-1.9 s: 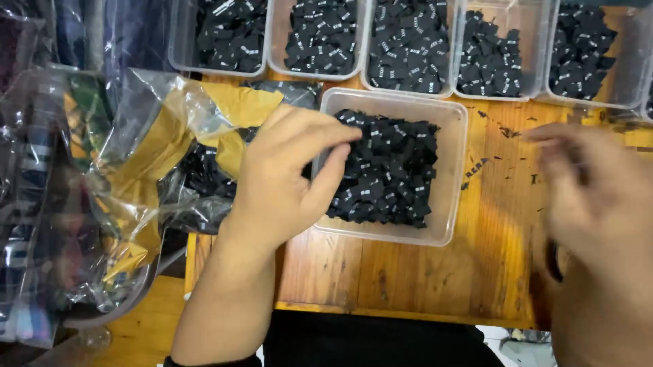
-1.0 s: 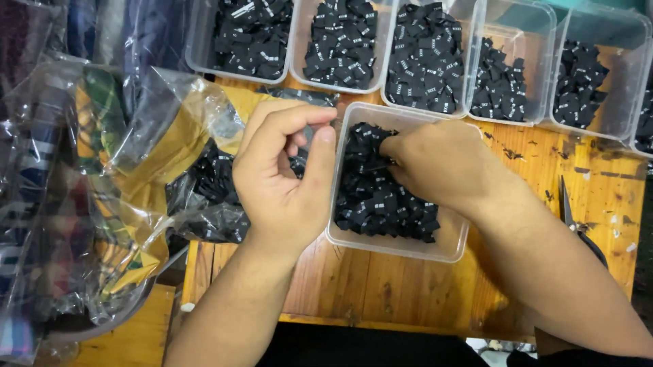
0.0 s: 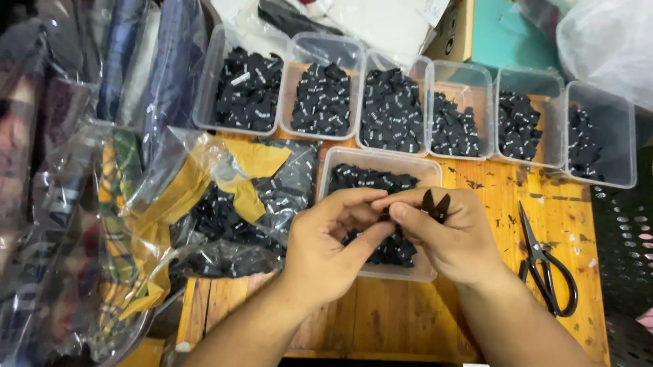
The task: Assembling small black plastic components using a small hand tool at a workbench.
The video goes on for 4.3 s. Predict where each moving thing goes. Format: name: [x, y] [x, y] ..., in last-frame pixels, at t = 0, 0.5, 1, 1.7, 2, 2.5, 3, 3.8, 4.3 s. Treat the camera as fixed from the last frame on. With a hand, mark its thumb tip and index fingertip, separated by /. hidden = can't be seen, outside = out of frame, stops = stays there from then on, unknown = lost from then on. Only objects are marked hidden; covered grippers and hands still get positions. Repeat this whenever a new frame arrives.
small black thread snips: [436, 207] [445, 218] [446, 209] [470, 209] [446, 243] [446, 246] [450, 248] [416, 249] [417, 251]
small black label piece: [386, 212] [391, 218] [397, 214] [392, 229] [403, 210] [406, 243] [407, 243] [399, 233] [400, 235]
left hand: [389, 225]/[386, 197] [393, 232]/[386, 214] [382, 231]/[390, 209] [382, 229]/[391, 230] [388, 226]/[409, 218] [413, 249]/[416, 216] [408, 243]/[412, 233] [394, 234]/[395, 232] [394, 237]/[394, 234]
right hand: [396, 207]/[379, 204] [405, 219]/[396, 208] [405, 214]/[406, 221] [456, 217]/[432, 198] [413, 256]/[409, 236] [408, 255]/[412, 254] [413, 250]/[412, 248] [415, 262]/[401, 250] [412, 262]/[399, 254]

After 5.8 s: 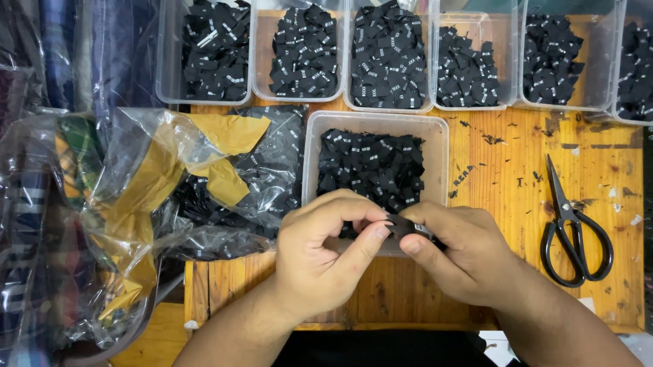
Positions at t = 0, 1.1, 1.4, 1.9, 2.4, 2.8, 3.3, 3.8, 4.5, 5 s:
small black thread snips: [416, 229] [423, 220] [427, 218] [421, 228] [419, 227] [421, 228] [419, 228] [421, 228] [442, 217] [451, 217]
small black label piece: [390, 219] [394, 210] [392, 208] [392, 218] [391, 220] [393, 220] [392, 219] [393, 220] [394, 203] [410, 228]
left hand: [384, 225]/[385, 221] [383, 220]/[386, 212] [380, 216]/[384, 201] [382, 222]/[385, 214] [383, 223]/[386, 214] [385, 222]/[385, 215] [383, 221]/[386, 213] [384, 222]/[387, 214] [365, 219]/[394, 194] [395, 240]/[414, 210]
right hand: [408, 241]/[394, 234] [417, 229]/[402, 221] [419, 229]/[403, 220] [410, 238]/[396, 227] [411, 236]/[393, 226] [410, 234]/[395, 228] [409, 238]/[391, 225] [409, 235]/[395, 229] [425, 236]/[410, 213] [417, 229]/[419, 227]

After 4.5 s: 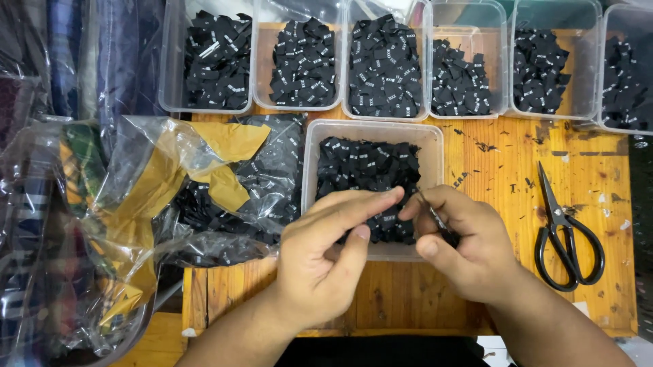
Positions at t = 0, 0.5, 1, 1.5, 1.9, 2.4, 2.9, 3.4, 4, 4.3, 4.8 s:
small black thread snips: [439, 221] [447, 221] [442, 224] [444, 224] [429, 223] [414, 230] stops
small black label piece: [393, 207] [408, 231] [399, 227] [399, 229] [388, 214] [387, 220] [390, 223] stops
left hand: [364, 222]/[393, 198] [393, 243]/[412, 214] [385, 227]/[388, 225] [395, 238]/[388, 223] [378, 219]/[383, 209] [380, 225]/[384, 219] [383, 229]/[384, 222] stops
right hand: [423, 240]/[408, 218] [414, 233]/[416, 232] [409, 236]/[407, 222] [408, 235]/[410, 230] [437, 234]/[400, 223] [406, 241]/[395, 231] [406, 243]/[392, 229] [407, 243]/[391, 231] [407, 245]/[393, 236] [406, 246]/[392, 233] [409, 241]/[394, 234]

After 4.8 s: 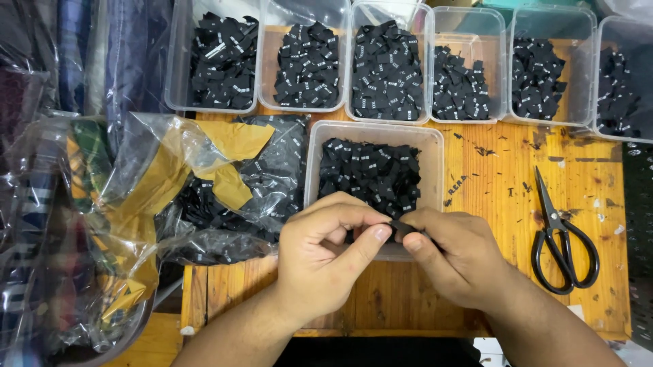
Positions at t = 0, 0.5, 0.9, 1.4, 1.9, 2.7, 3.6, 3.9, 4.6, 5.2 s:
small black thread snips: [414, 231] [415, 233] [417, 231] [439, 223] [450, 214] [463, 207] [539, 135] [461, 108] [448, 163] [353, 217]
small black label piece: [393, 224] [391, 225] [396, 224] [398, 227] [407, 220] [414, 217] [488, 124] hidden hidden hidden
left hand: [384, 228]/[386, 225] [385, 228]/[386, 225] [387, 228]/[389, 225] [389, 227]/[400, 214] [387, 230]/[395, 211] [392, 235]/[396, 215] [307, 189]/[305, 180] [263, 192]/[259, 181] [254, 180]/[249, 170] [251, 183]/[246, 172]
right hand: [411, 240]/[395, 234] [407, 244]/[393, 231] [412, 240]/[397, 230] [411, 229]/[410, 223] [419, 219]/[420, 225] [431, 214]/[430, 217] [509, 125]/[506, 139] [438, 106]/[442, 110] [410, 159]/[406, 156] [364, 225]/[351, 212]

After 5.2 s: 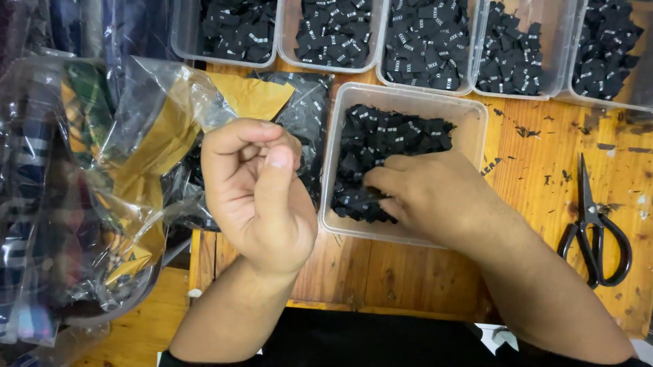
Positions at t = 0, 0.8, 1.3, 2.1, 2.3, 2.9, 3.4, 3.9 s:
small black thread snips: [375, 194] [386, 183] [376, 188] [375, 185] [384, 176] [420, 174] [480, 164] [467, 184]
small black label piece: hidden hidden hidden hidden hidden [389, 153] [411, 165] [416, 179]
left hand: [277, 151]/[270, 138] [303, 153]/[296, 142] [315, 153]/[308, 145] [323, 155]/[318, 143] [345, 153]/[342, 147] [386, 167]/[385, 148] [391, 175]/[389, 162] [409, 190]/[416, 175]
right hand: [387, 203]/[375, 188] [399, 188]/[392, 171] [390, 192]/[360, 168] [390, 189]/[381, 175] [396, 183]/[384, 168] [408, 169]/[402, 152] [442, 158]/[426, 150] [416, 185]/[417, 189]

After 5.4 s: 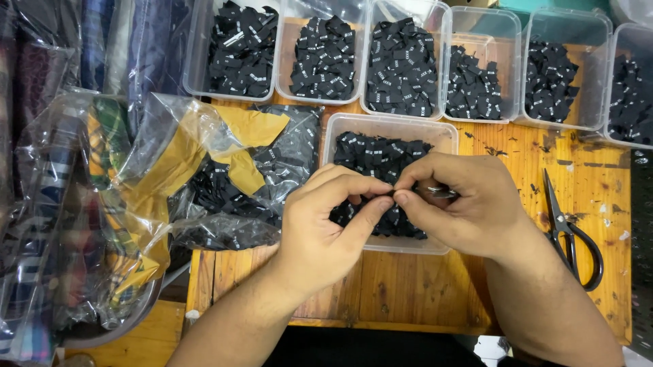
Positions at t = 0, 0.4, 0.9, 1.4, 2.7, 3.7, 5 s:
small black thread snips: [438, 193] [437, 191] [435, 192] [436, 185] [415, 184] [405, 191] [398, 188]
small black label piece: [393, 193] [393, 194] [394, 194] [389, 191] [379, 196] [373, 195] [361, 182]
left hand: [388, 199]/[387, 192] [388, 200]/[387, 193] [389, 202]/[389, 197] [378, 195]/[381, 188] [372, 201]/[370, 196] [364, 195]/[366, 193] [352, 190]/[347, 188]
right hand: [397, 194]/[401, 193] [396, 197]/[401, 194] [396, 197]/[404, 200] [402, 193]/[402, 185] [407, 192]/[387, 182] [392, 201]/[383, 184] [381, 198]/[379, 183]

